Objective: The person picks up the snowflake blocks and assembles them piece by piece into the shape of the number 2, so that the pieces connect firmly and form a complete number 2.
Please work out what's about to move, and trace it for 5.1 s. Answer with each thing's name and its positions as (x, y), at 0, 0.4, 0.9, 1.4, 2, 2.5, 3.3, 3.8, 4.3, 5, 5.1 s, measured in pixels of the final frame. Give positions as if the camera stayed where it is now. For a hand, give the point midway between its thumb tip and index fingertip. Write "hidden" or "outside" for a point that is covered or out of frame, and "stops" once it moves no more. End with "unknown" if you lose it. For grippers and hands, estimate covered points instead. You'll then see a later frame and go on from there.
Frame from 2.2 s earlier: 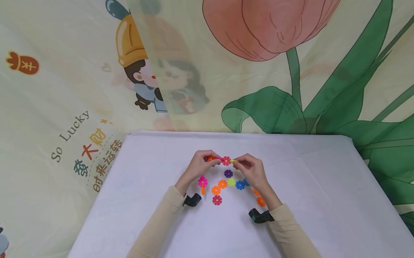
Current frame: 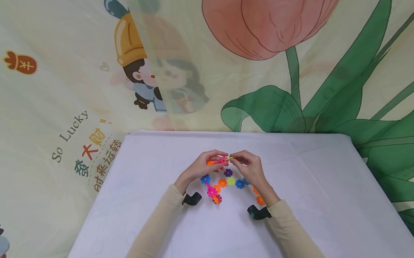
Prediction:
multicolored snowflake block chain: (210, 163) (205, 162) (207, 171) (209, 171) (208, 174) (203, 175) (197, 182) (197, 185) (197, 184) stops
lime green snowflake block: (230, 158) (222, 155) (219, 157) (225, 158) (225, 164) (217, 161) (206, 161) (207, 167) (207, 166) (212, 167) (213, 167)
light blue snowflake block: (246, 181) (248, 180) (240, 160) (231, 155) (230, 160) (222, 157) (212, 159) (210, 160) (212, 160) (217, 162) (218, 162)
dark blue snowflake block: (240, 183) (240, 183) (240, 183) (240, 183) (240, 183) (232, 176) (220, 163) (218, 164) (221, 161) (220, 166) (221, 166)
left hand: (224, 160) (219, 159) (219, 159) (222, 160) (223, 164) (215, 163) (210, 163) (209, 163) (210, 163) (215, 162) (215, 162)
right hand: (230, 158) (244, 178) (239, 161) (232, 152) (230, 158) unknown

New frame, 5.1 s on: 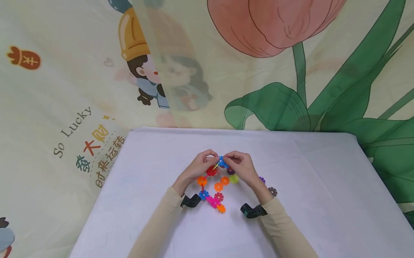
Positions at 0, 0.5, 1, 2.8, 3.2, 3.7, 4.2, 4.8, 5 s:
multicolored snowflake block chain: (202, 181) (204, 171) (203, 167) (222, 141) (217, 139) (219, 138) (223, 141) (223, 138) (224, 137)
lime green snowflake block: (215, 166) (218, 161) (218, 156) (240, 151) (232, 152) (233, 156) (234, 161) stops
light blue snowflake block: (221, 161) (227, 157) (225, 153) (245, 155) (238, 156) (238, 159) (237, 168) stops
dark blue snowflake block: (224, 164) (231, 162) (232, 160) (248, 160) (240, 163) (242, 163) (239, 171) stops
left hand: (218, 160) (216, 161) (214, 157) (206, 152) (228, 152) (227, 150) (230, 155) (231, 150) (231, 150)
right hand: (222, 158) (230, 156) (232, 160) (245, 152) (239, 154) (233, 160) stops

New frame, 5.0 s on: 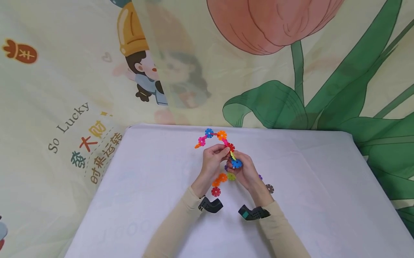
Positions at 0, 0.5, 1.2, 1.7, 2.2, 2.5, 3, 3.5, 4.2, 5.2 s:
multicolored snowflake block chain: (222, 135) (211, 132) (212, 138) (213, 138) (213, 139) (214, 137) (221, 139) (219, 142) (211, 148) (212, 151)
lime green snowflake block: (233, 156) (233, 164) (226, 154) (228, 154) (229, 152) (231, 151) (229, 157) (223, 160) (215, 163) (219, 162)
light blue snowflake block: (237, 163) (236, 171) (230, 162) (229, 162) (232, 158) (235, 158) (230, 164) (221, 168) (214, 169) (219, 168)
dark blue snowflake block: (237, 167) (235, 166) (231, 165) (232, 164) (233, 162) (235, 161) (228, 168) (231, 164) (233, 160) (220, 174)
left hand: (229, 147) (218, 143) (223, 148) (225, 148) (226, 147) (228, 145) (228, 152) (223, 155) (215, 158) (216, 164)
right hand: (230, 154) (233, 163) (228, 153) (227, 151) (229, 147) (231, 145) (231, 150) (230, 154) (232, 163) (219, 179)

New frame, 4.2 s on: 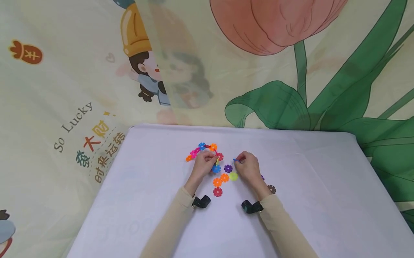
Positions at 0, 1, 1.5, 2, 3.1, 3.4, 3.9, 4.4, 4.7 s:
dark blue snowflake block: (235, 160) (222, 175) (222, 172) (219, 169) (219, 171) (219, 171) (219, 170) (219, 170) hidden
purple snowflake block: (228, 168) (228, 168) (228, 168) hidden (221, 178) (219, 177) (221, 177) (218, 176) (216, 174)
right hand: (234, 163) (221, 179) (220, 176) (220, 171) (223, 177) (221, 174) (223, 174) (221, 174) (220, 172)

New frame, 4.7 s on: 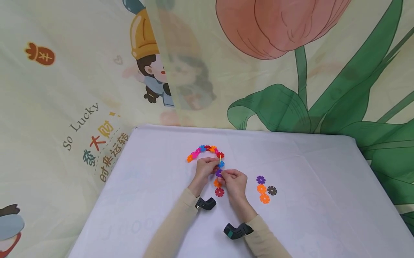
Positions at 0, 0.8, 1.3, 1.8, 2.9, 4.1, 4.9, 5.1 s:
multicolored snowflake block chain: (213, 149) (210, 148) (208, 148) (207, 146) (204, 147) (203, 148) (199, 148) (198, 148)
lime green snowflake block: (221, 159) (219, 157) (217, 157) (216, 154) (213, 155) (212, 156) (210, 155) (209, 155)
light blue snowflake block: (221, 164) (219, 162) (217, 162) (217, 160) (214, 161) stops
lime green snowflake block: hidden hidden (237, 177) (233, 178) (219, 176) stops
left hand: (218, 161) (218, 170) (215, 171) (216, 170) (216, 172) stops
right hand: (222, 171) (223, 169) (232, 177) (231, 178) (218, 179) stops

